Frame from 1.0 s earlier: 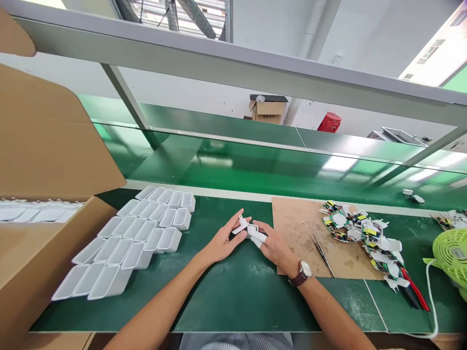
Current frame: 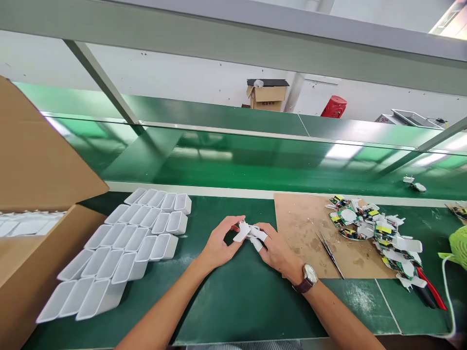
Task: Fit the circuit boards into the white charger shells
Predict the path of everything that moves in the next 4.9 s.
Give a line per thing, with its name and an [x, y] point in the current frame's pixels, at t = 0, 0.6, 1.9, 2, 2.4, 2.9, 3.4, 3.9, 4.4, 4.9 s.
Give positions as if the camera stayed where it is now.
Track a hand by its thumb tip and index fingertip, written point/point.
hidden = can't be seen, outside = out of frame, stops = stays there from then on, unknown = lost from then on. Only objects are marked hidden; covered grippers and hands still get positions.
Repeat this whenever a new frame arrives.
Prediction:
white charger shell with plug cap: [250, 232] [250, 235] [249, 233] [249, 233] [250, 236] [256, 240] [255, 236] [253, 235] [273, 207] [273, 207]
left hand: [243, 237]/[244, 221] [240, 242]/[239, 227] [241, 239]/[239, 215] [241, 237]/[239, 219] [236, 226]/[242, 218] [253, 252]/[263, 235] [255, 244]/[260, 239] [252, 244]/[256, 238] [275, 213]/[278, 207] [193, 208]/[189, 194]
right hand: [256, 242]/[248, 229] [256, 244]/[253, 230] [256, 243]/[245, 233] [255, 241]/[249, 230] [258, 236]/[257, 227] [252, 247]/[259, 215] [253, 250]/[256, 216] [250, 251]/[256, 219] [249, 252]/[252, 249] [253, 250]/[252, 250]

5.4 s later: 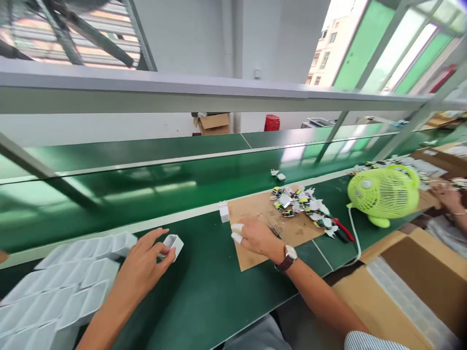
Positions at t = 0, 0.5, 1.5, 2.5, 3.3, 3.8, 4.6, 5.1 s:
white charger shell: [172, 247] [193, 244] [207, 244] [204, 245] [205, 245] [196, 252] [196, 256] [196, 256]
circuit board with white plug cap: hidden [315, 213] [245, 237] hidden [231, 247] [205, 235] [193, 242] [188, 246]
circuit board with white plug cap: [280, 177] [280, 177] [259, 180] hidden hidden hidden hidden hidden
left hand: [170, 250]/[163, 258] [193, 258]/[191, 252] [197, 252]/[192, 233] [198, 257]/[189, 234] [200, 258]/[189, 232] [195, 255]/[183, 231] [197, 256]/[188, 240] [196, 256]/[187, 240]
right hand: [233, 236]/[231, 231] [318, 213]/[311, 208] [257, 182]/[259, 177] unknown

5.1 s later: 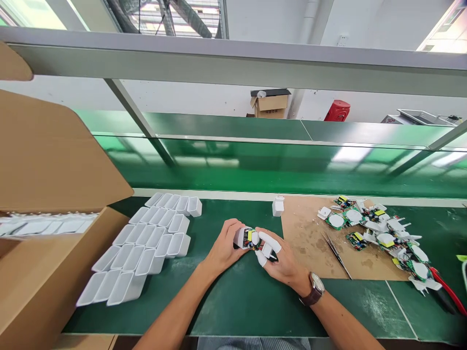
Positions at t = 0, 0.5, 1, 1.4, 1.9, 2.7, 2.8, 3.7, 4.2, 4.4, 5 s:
white charger shell: [242, 237] [242, 237] [243, 238] [251, 240] [249, 236] [250, 236] [250, 236] [250, 235] [255, 236] stops
left hand: [249, 243]/[245, 226] [249, 244]/[245, 227] [251, 245]/[247, 228] [252, 247]/[255, 228] [251, 250]/[237, 211] [247, 239]/[246, 232] [247, 239]/[245, 233] [247, 237]/[244, 231] [256, 247]/[249, 227] [255, 247]/[249, 225] [255, 247]/[258, 240]
right hand: [261, 250]/[258, 231] [261, 250]/[259, 230] [259, 251]/[257, 230] [261, 246]/[253, 233] [259, 245]/[249, 236] [256, 245]/[249, 233] [255, 244]/[249, 233] [256, 245]/[248, 233] [261, 232]/[253, 232] [259, 232]/[253, 231] [253, 251]/[255, 218]

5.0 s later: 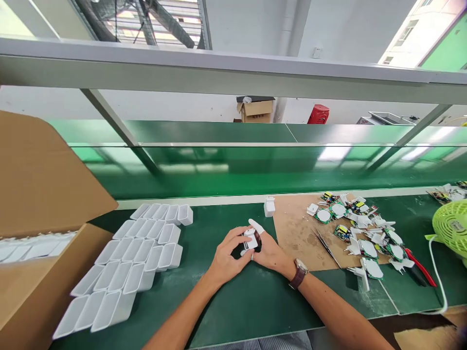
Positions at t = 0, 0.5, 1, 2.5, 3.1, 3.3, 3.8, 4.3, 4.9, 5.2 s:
white charger shell: [250, 239] [249, 240] [247, 239] [261, 205] stops
white charger shell: [185, 215] [185, 215] [185, 215] [185, 215] [186, 215] [202, 219] [242, 228] [240, 230] [242, 237] [244, 239]
circuit board with white plug cap: [372, 268] [372, 268] [372, 268] [372, 268] [372, 268] [372, 268] [369, 271] [371, 266] [262, 240] [262, 240]
left hand: [249, 248]/[252, 241] [248, 249]/[251, 244] [251, 249]/[250, 245] [262, 214]/[263, 207] [201, 214]/[195, 209] unknown
right hand: [248, 253]/[248, 221] [249, 253]/[247, 220] [247, 254]/[246, 221] [272, 217]/[271, 204] [280, 228]/[279, 216] [331, 242]/[328, 225] [379, 284]/[381, 281] [363, 262]/[365, 246] [276, 248]/[271, 225] [278, 246]/[262, 224]

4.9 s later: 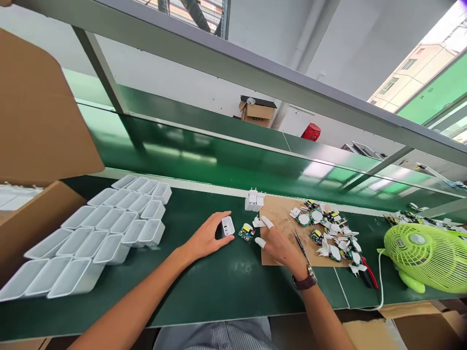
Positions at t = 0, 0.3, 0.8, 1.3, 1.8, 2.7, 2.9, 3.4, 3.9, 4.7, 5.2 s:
white charger shell: [228, 227] [229, 229] [227, 225] [223, 233] [228, 223] [231, 224] [231, 224] [231, 224] [236, 226] stops
circuit board with white plug cap: [247, 232] [247, 232] [244, 233] [250, 219] [242, 225] [241, 226] [241, 225] [241, 225] [241, 228] hidden hidden
left hand: [230, 236]/[230, 214] [230, 239]/[232, 216] [226, 236]/[230, 210] [227, 251]/[231, 221] [228, 232]/[231, 213] [229, 232]/[236, 215] [230, 232]/[235, 216] [231, 233]/[235, 216] [233, 235]/[237, 218] [229, 231]/[228, 206] [234, 236]/[227, 206]
right hand: [259, 241]/[258, 219] [261, 239]/[251, 217] [255, 239]/[244, 221] [258, 230]/[258, 209] [250, 237]/[251, 216] [249, 239]/[250, 215] [249, 238]/[251, 215] [248, 238]/[250, 215] [243, 238]/[245, 217] [241, 233]/[234, 223] [242, 233]/[234, 222]

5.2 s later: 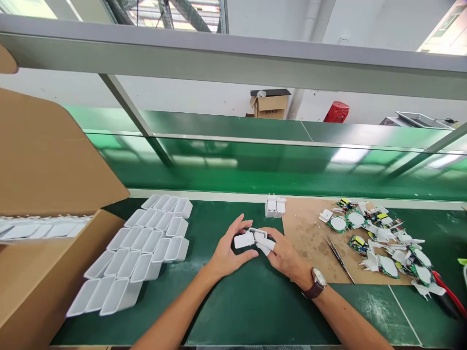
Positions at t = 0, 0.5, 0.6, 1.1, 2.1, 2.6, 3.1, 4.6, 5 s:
white charger shell: [257, 236] [253, 238] [253, 237] [258, 242] [259, 245] [261, 245] [256, 213] [262, 208] [262, 208]
white charger shell: [183, 208] [183, 208] [183, 208] [183, 208] [183, 208] [183, 208] [183, 208] [244, 231] [243, 232]
circuit board with white plug cap: [337, 224] [337, 224] [337, 224] [337, 224] [337, 224] [337, 224] [337, 224] [338, 224] [331, 236]
left hand: [255, 250]/[244, 216] [249, 241]/[244, 242] [249, 240]/[243, 242] [261, 254]/[254, 231] [254, 256]/[256, 250] [262, 255]/[263, 248] [256, 219]/[255, 212] [242, 239]/[247, 237] [250, 244]/[244, 241]
right hand: [264, 245]/[253, 235] [260, 246]/[254, 235] [260, 247]/[253, 236] [264, 237]/[254, 240] [253, 258]/[257, 224] [255, 258]/[258, 223] [285, 227]/[288, 207] [340, 234]/[333, 225] [329, 237]/[321, 225]

